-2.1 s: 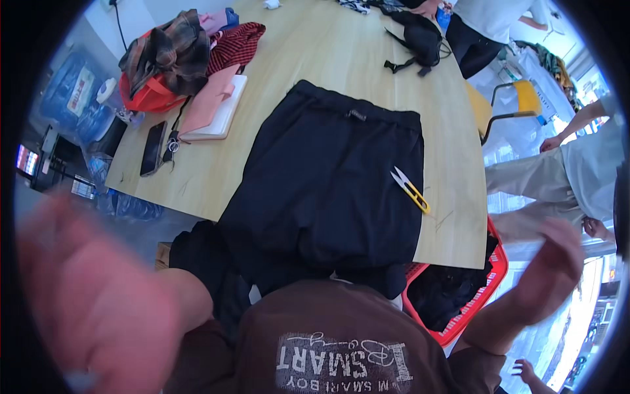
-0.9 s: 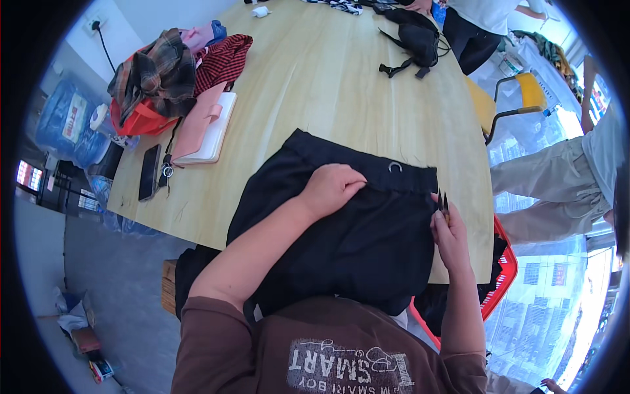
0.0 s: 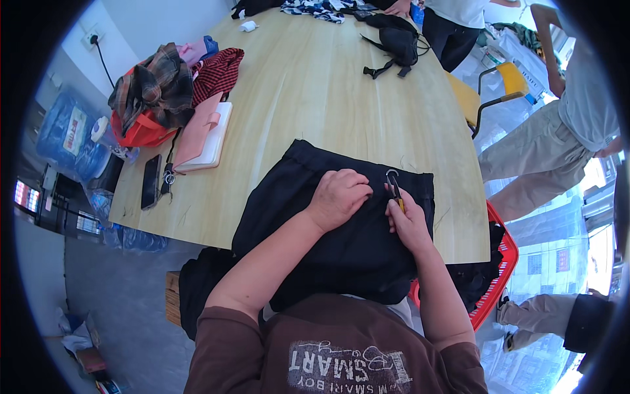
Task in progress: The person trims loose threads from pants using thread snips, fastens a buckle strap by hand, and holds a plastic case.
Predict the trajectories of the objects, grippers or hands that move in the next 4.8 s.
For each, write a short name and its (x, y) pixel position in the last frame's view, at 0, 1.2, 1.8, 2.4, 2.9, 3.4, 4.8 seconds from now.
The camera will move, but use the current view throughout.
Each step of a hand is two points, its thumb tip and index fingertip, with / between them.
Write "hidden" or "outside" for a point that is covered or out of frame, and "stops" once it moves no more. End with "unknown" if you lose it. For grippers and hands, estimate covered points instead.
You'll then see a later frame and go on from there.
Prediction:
black pants: (335, 231) (325, 229) (337, 221) (348, 218) (352, 190) (354, 165) (357, 169)
yellow thread snips: (397, 195) (387, 208) (393, 206) (382, 180) (369, 129) (374, 109) (387, 108)
left hand: (365, 190)/(368, 184) (234, 291)/(233, 295) (279, 329)/(283, 322) (335, 270)/(337, 229) (357, 186)/(359, 174) (343, 125)/(343, 119) (198, 275)/(200, 269)
right hand: (391, 203)/(386, 187) (401, 210)/(399, 190) (388, 210)/(396, 189) (383, 189)/(387, 184) (371, 139)/(376, 132) (367, 121)/(375, 105) (387, 204)/(385, 189)

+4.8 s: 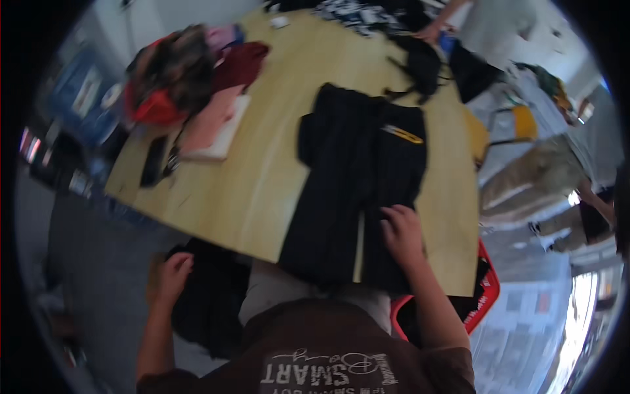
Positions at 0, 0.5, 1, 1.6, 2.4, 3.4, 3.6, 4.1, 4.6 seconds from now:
black waist pouch with buckle strap: hidden (237, 326) (240, 320) (241, 326) (157, 322) (228, 363) (234, 361) (240, 342) (243, 346)
left hand: (190, 262)/(192, 257) (232, 351)/(228, 347) (241, 320)/(221, 304) (239, 326)/(235, 320) (147, 323)/(147, 313) (216, 352)/(219, 350) (223, 352)/(222, 351) (237, 344)/(230, 344) (240, 348)/(233, 347)
right hand: (385, 225)/(386, 211) (404, 212)/(400, 201) (404, 216)/(400, 205) (404, 217)/(400, 207) (404, 215)/(401, 206) (398, 223)/(394, 214) stops

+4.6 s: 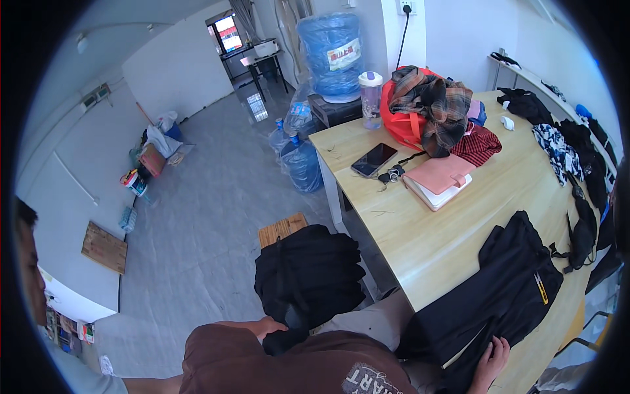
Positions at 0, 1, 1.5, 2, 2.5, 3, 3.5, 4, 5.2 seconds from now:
black pants: (497, 291) (497, 291) (497, 291) (497, 291) (481, 321) (490, 309) (495, 300) (495, 282) (490, 281)
black waist pouch with buckle strap: (287, 330) hidden hidden hidden hidden hidden hidden hidden (352, 331)
left hand: (285, 329)/(278, 323) (287, 341)/(297, 348) (254, 332)/(250, 332) (295, 324)/(300, 318) (426, 351)/(422, 334) (450, 356)/(467, 327) (514, 243)/(515, 234) (485, 273)/(502, 247) (409, 287)/(398, 283)

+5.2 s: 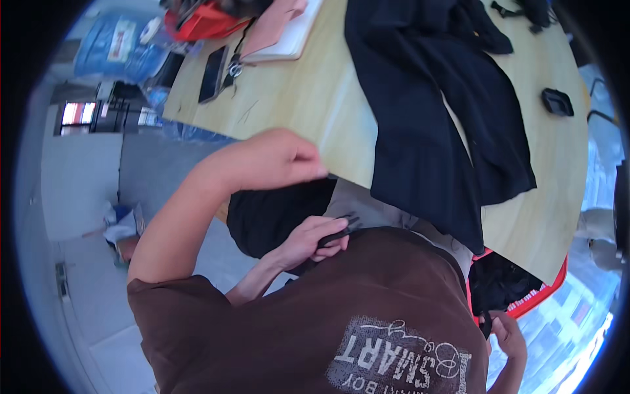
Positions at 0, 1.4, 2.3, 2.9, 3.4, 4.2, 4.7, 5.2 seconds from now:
black waist pouch with buckle strap: (335, 234) (506, 272) (406, 244) (385, 244) (384, 247) (368, 243) stops
left hand: (315, 172)/(304, 175) (241, 246)/(245, 237) (398, 218)/(404, 235) (368, 202)/(400, 217) (370, 259)/(374, 254) (356, 245)/(369, 236) (363, 238)/(377, 229) (357, 244)/(372, 231)
right hand: (493, 319)/(488, 319) (510, 274)/(493, 293) (435, 229)/(419, 237) (391, 244)/(383, 243) (393, 241)/(391, 242) (521, 191)/(504, 198) (443, 222)/(426, 237) (453, 184)/(444, 197)

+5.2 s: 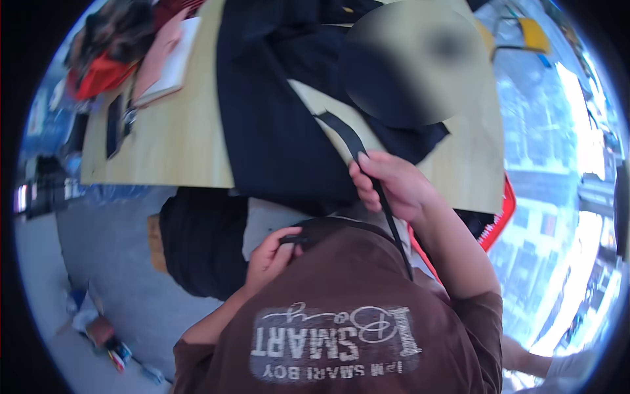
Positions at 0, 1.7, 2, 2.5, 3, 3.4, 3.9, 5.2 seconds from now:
left hand: (288, 246)/(299, 229) (278, 243)/(287, 229) (279, 239)/(289, 227) (283, 240)/(291, 227) (282, 241)/(290, 228) (283, 241)/(293, 228) (282, 240)/(292, 228) (287, 232)/(295, 218)
right hand: (362, 156)/(356, 172) (469, 148)/(463, 155) (472, 157)/(466, 164) (478, 142)/(469, 150) (481, 152)/(472, 161) (454, 169)/(446, 178) (453, 193)/(449, 203) (486, 237)/(476, 231)

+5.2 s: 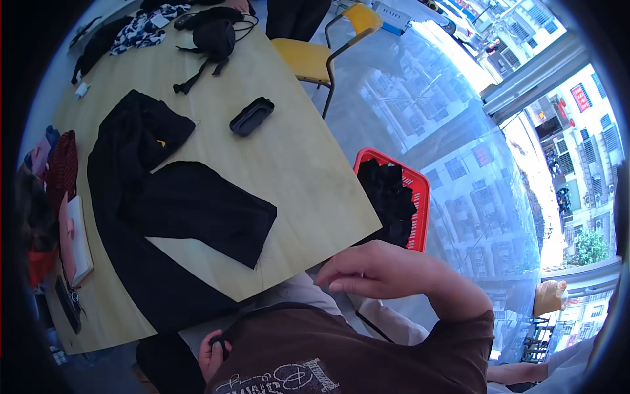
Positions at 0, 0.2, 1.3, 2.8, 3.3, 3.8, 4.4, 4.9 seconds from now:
right hand: (339, 284)/(329, 284) (330, 345)/(297, 335) (343, 315)/(314, 311) (389, 281)/(377, 272) (384, 274)/(374, 268) (383, 270)/(373, 264) (384, 267)/(374, 261) (394, 268)/(384, 261)

